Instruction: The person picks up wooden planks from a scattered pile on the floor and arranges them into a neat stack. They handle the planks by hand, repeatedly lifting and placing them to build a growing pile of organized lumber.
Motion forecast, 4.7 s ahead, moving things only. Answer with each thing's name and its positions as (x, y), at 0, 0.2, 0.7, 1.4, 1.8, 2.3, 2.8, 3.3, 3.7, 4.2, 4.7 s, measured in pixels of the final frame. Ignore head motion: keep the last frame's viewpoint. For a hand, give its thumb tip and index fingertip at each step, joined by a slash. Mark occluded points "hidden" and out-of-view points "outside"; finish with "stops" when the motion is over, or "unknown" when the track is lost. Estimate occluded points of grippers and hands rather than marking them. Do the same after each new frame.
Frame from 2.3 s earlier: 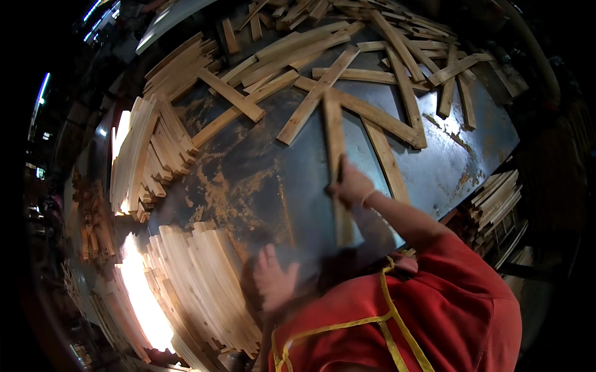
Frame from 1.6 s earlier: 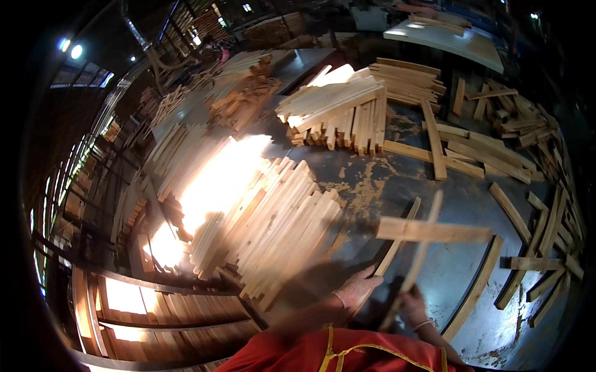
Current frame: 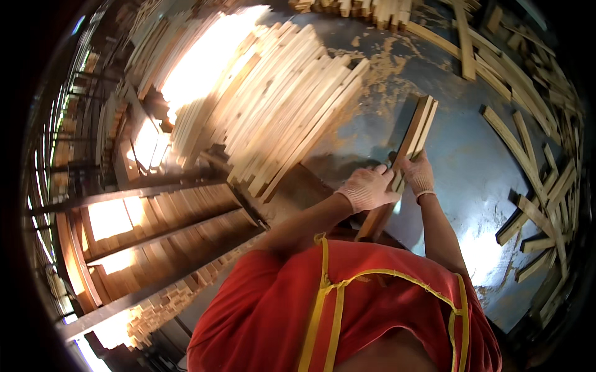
wooden plank: (395, 163) (321, 134) (307, 122) (307, 122) (307, 122) hidden hidden hidden hidden hidden hidden
wooden plank: (401, 165) (389, 160) (297, 110) (231, 91) (211, 118) hidden hidden hidden hidden hidden hidden
wooden plank: (409, 166) (400, 164) (332, 126) (321, 138) (321, 138) hidden hidden hidden hidden hidden hidden
wooden plank: hidden hidden (526, 183) (490, 171) (457, 173) (329, 125) (332, 124) hidden hidden hidden hidden
wooden plank: (512, 149) (512, 149) (512, 149) (512, 149) (512, 149) (512, 149) (404, 104) (344, 121) (346, 129) stops
wooden plank: hidden hidden hidden hidden hidden hidden (547, 230) (547, 230) (533, 209) (495, 209) (414, 161)
wooden plank: hidden hidden hidden hidden hidden hidden hidden (542, 223) (534, 223) (517, 224) (428, 182)
left hand: (386, 184)/(376, 157) (303, 163)/(305, 143) (311, 135)/(304, 110) (238, 102)/(233, 95) (282, 117)/(265, 113) (332, 144)/(331, 121) (324, 150)/(326, 125) (326, 141)/(333, 116) (383, 179)/(392, 152) (430, 195)/(441, 173) (407, 189)/(400, 149)
right hand: (406, 154)/(415, 150) (396, 146)/(405, 146) (338, 127)/(332, 129) (487, 166)/(497, 141) (461, 165)/(463, 156) (389, 104)/(394, 100) (419, 131)/(424, 120) (385, 160)/(387, 146) (535, 220)/(529, 229) (502, 217)/(507, 217) (373, 224)/(389, 198)

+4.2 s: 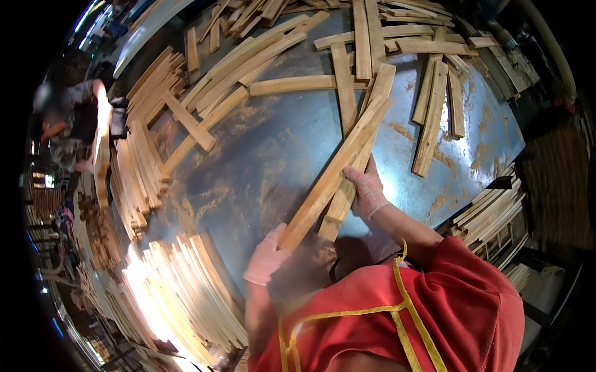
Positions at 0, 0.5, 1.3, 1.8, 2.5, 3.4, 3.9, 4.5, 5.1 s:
wooden plank: (335, 174) (263, 237) (237, 286) (237, 286) (237, 286) hidden hidden hidden hidden
wooden plank: (359, 156) (268, 252) (251, 231) (179, 323) (178, 323) hidden hidden hidden hidden
wooden plank: (346, 93) (346, 93) (346, 93) (346, 93) (243, 285) hidden hidden hidden hidden
wooden plank: hidden hidden hidden hidden (351, 147) (356, 218) (502, 231) (500, 223) (499, 254)
knotty wooden plank: (430, 119) (430, 119) (430, 119) (430, 119) (430, 119) (430, 119) (427, 117) (425, 133) (400, 189)
left hand: (287, 247)/(277, 222) (282, 255)/(249, 244) (278, 244)/(249, 233) (196, 321)/(185, 320) (227, 294)/(210, 284) (317, 231)/(311, 226) (412, 165)/(395, 132) (431, 181)/(421, 171) (377, 268)/(377, 250)
right hand: (345, 171)/(360, 149) (290, 301)/(279, 276) (297, 272)/(286, 237) (300, 240)/(295, 214) (251, 287)/(254, 282) (346, 236)/(348, 202) (490, 234)/(488, 237) (494, 216)/(494, 213) (382, 236)/(375, 224)

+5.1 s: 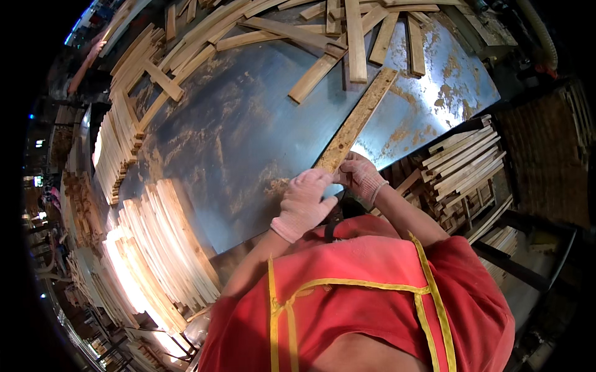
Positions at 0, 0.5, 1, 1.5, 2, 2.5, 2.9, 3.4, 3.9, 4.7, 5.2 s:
knotty wooden plank: (357, 124) (359, 95) outside outside outside outside outside hidden hidden hidden hidden
grayish wooden plank: (293, 34) (293, 34) (244, 68) (200, 70) (200, 70) (200, 70) (209, 76) (218, 91) outside hidden hidden
wooden plank: (355, 37) (355, 37) (262, 76) (219, 160) (189, 228) (189, 228) (189, 228) hidden hidden hidden hidden
wooden plank: hidden outside outside (266, 73) (212, 149) (185, 216) (189, 219) (189, 219) (189, 219) (189, 219) hidden
wooden plank: (331, 60) (331, 60) (331, 60) (331, 60) (331, 60) (331, 60) (331, 60) (331, 60) (331, 60) (240, 161) (188, 219)
wooden plank: hidden hidden hidden hidden hidden hidden hidden hidden (362, 36) (338, 56) (334, 87)
left hand: (332, 197)/(329, 175) (285, 184)/(271, 167) (277, 114)/(262, 119) (247, 203)/(238, 201) (229, 221)/(213, 217) (207, 237)/(187, 233) (211, 245)/(188, 241) (203, 234)/(184, 231) (205, 233)/(184, 229) (249, 169)/(252, 169) (218, 231)/(193, 225)
right hand: (336, 165)/(329, 155) (316, 178)/(314, 171) (312, 50)/(318, 39) (293, 85)/(277, 60) (239, 170)/(251, 164) (229, 93)/(225, 78) (223, 63)/(216, 57) (242, 95)/(241, 81) outside (312, 85)/(316, 63) (328, 104)/(343, 85)

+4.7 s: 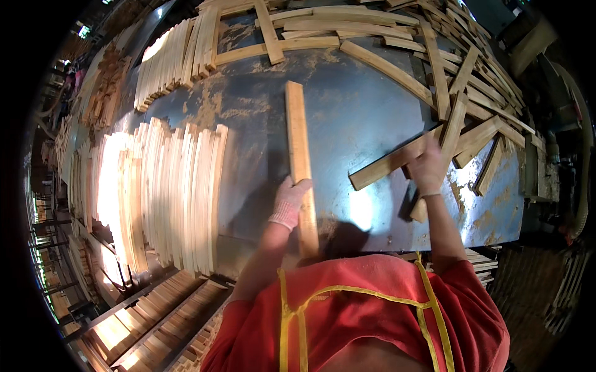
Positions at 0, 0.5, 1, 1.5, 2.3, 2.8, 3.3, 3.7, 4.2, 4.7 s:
wooden plank: (300, 166) (219, 187) (222, 190) (222, 190) hidden hidden hidden hidden hidden hidden
wooden plank: (445, 149) (421, 165) (305, 156) (258, 193) (230, 170) (181, 192) (139, 215) (140, 204) hidden hidden
wooden plank: (396, 158) (396, 158) (396, 158) (341, 189) (244, 176) (229, 195) (229, 195) (229, 195) hidden hidden
wooden plank: hidden hidden (422, 94) (422, 94) (422, 94) (339, 118) (254, 196) (230, 192) stops
wooden plank: hidden hidden (438, 163) (404, 114) (404, 114) (404, 114) (404, 114) (385, 115) (283, 177) (275, 191)
wooden plank: hidden hidden hidden (410, 156) (410, 156) (410, 156) (410, 156) (410, 156) (411, 171) (307, 196)
left hand: (308, 182)/(307, 182) (238, 212)/(217, 192) (325, 189)/(307, 160) (248, 199)/(249, 184) (250, 213)/(238, 189) (194, 222)/(184, 209) (143, 231)/(138, 225) (142, 233)/(130, 227) (290, 216)/(267, 189) (275, 211)/(267, 197)
right hand: (407, 151)/(422, 135) (406, 174)/(425, 165) (452, 139)/(455, 147) (357, 182)/(360, 183) (249, 212)/(248, 203) (329, 143)/(333, 116) (259, 216)/(261, 188) (335, 132)/(345, 111) (405, 153)/(423, 147) (306, 201)/(311, 181)

